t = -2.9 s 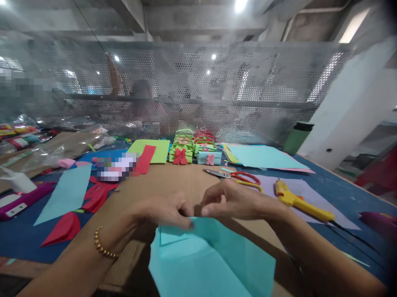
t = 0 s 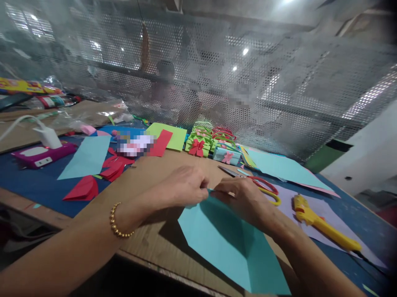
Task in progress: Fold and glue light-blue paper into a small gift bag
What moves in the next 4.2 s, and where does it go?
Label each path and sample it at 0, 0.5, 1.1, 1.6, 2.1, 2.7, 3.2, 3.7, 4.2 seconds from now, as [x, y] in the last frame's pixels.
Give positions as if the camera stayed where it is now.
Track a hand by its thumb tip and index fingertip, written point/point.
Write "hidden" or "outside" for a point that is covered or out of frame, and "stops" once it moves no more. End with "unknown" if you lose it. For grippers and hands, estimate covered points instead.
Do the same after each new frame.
creased light-blue paper sheet: [228, 241] [229, 241] [229, 241] [226, 234] [227, 239] [223, 239] [215, 228] [209, 204] [210, 213]
left hand: [201, 193]/[198, 196] [201, 193]/[200, 197] [211, 191]/[206, 199] [210, 190]/[204, 198] [217, 195]/[210, 202] [219, 196]/[209, 200] [214, 189]/[209, 195] unknown
right hand: [214, 193]/[219, 201] [215, 193]/[215, 200] [216, 193]/[217, 199] [227, 204]/[233, 207] [226, 199]/[234, 209] [223, 199]/[230, 208] [237, 200]/[237, 204] [240, 194]/[238, 198] [240, 196]/[243, 204]

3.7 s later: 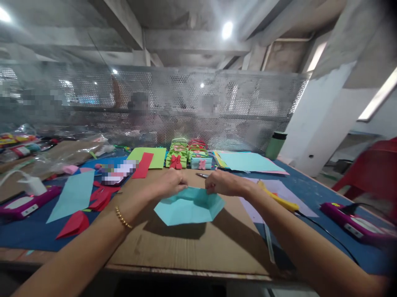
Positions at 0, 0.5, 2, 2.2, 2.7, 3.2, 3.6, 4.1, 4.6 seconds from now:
creased light-blue paper sheet: [189, 206] [189, 213] [193, 229] [188, 223] [188, 221] [190, 221] [203, 236] [201, 234] [198, 239]
right hand: [210, 191]/[210, 195] [210, 193]/[213, 198] [198, 197]/[202, 202] [204, 198]/[204, 201] [206, 197]/[207, 200] [211, 193]/[213, 199] [199, 204]/[207, 208] [198, 203]/[208, 207] [196, 204]/[204, 210]

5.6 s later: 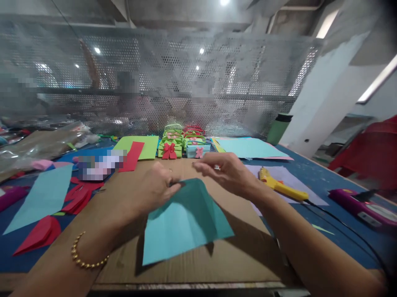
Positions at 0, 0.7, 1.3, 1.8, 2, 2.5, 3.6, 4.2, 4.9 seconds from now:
creased light-blue paper sheet: [184, 221] [188, 193] [190, 200] [186, 203] [183, 205] [182, 204] [178, 228] [170, 239] [162, 243]
left hand: [183, 184]/[177, 192] [179, 164]/[189, 157] [180, 176]/[192, 164] [177, 178]/[189, 166] [185, 177]/[187, 174] [188, 179]/[193, 176] [179, 186]/[174, 198] [184, 187]/[170, 199] [184, 193]/[167, 198]
right hand: [196, 168]/[200, 177] [203, 158]/[203, 178] [204, 166]/[190, 174] [200, 176]/[185, 173] [197, 179]/[188, 180] [197, 184]/[190, 184] [194, 186]/[189, 187] [190, 184]/[190, 189] [185, 189]/[190, 192]

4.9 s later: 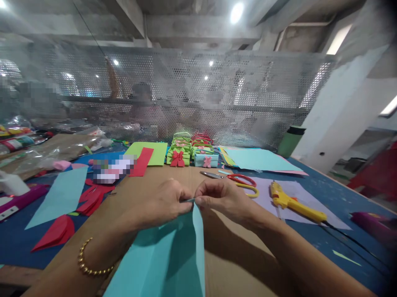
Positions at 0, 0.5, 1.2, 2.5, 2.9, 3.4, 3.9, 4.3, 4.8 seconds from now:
creased light-blue paper sheet: [171, 256] [173, 245] [172, 247] [169, 243] [169, 249] [174, 263] [184, 247] [189, 271] [200, 201]
left hand: [193, 204]/[176, 208] [196, 200]/[185, 208] [195, 199]/[184, 210] [191, 197]/[181, 206] [190, 203]/[178, 212] [193, 210]/[182, 217] [181, 202]/[173, 209] [194, 221]/[183, 229] [180, 159]/[184, 164]
right hand: [194, 200]/[198, 203] [197, 199]/[201, 201] [198, 199]/[202, 204] [203, 204]/[208, 210] [199, 202]/[202, 207] [199, 207]/[201, 212] [207, 197]/[211, 205] [200, 221]/[205, 226] [206, 177]/[216, 188]

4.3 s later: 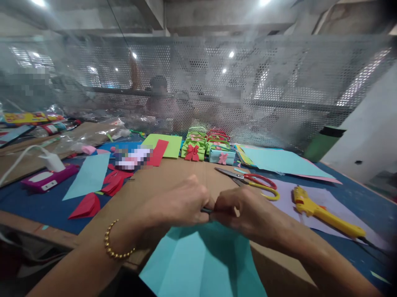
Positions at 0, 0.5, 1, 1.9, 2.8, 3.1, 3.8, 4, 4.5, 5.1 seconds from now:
creased light-blue paper sheet: [203, 262] [217, 197] [231, 205] [221, 227] [240, 217] [243, 217] [242, 219] [241, 219] [235, 223] [230, 222]
left hand: [211, 216]/[200, 222] [199, 153]/[201, 159] unknown
right hand: [216, 216]/[221, 222] [225, 174]/[234, 186] [222, 173]/[233, 187] [219, 187]/[222, 195] [232, 184]/[225, 187] [230, 186]/[226, 190] [225, 191]/[225, 196] [229, 192]/[224, 194] [237, 197]/[222, 196] [238, 197]/[221, 194]

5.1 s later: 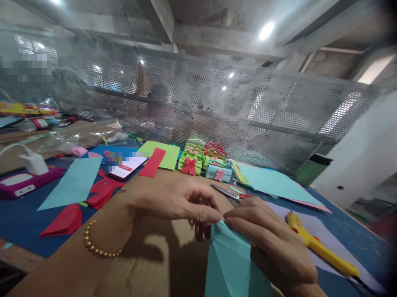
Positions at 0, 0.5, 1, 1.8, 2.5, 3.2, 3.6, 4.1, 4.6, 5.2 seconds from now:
left hand: [225, 221]/[223, 227] [215, 223]/[221, 226] [213, 220]/[211, 224] [222, 219]/[218, 216] [223, 229]/[212, 222] [226, 225]/[215, 223] [220, 222]/[214, 221] [218, 221]/[211, 221] [215, 221]/[212, 217] [211, 218]/[209, 221]
right hand: [240, 231]/[222, 227] [234, 225]/[220, 224] [232, 223]/[220, 224] [229, 220]/[219, 223] [224, 214]/[223, 227] [221, 214]/[220, 229] [220, 214]/[227, 229] [222, 214]/[226, 231] [227, 213]/[227, 227] [228, 214]/[226, 229]

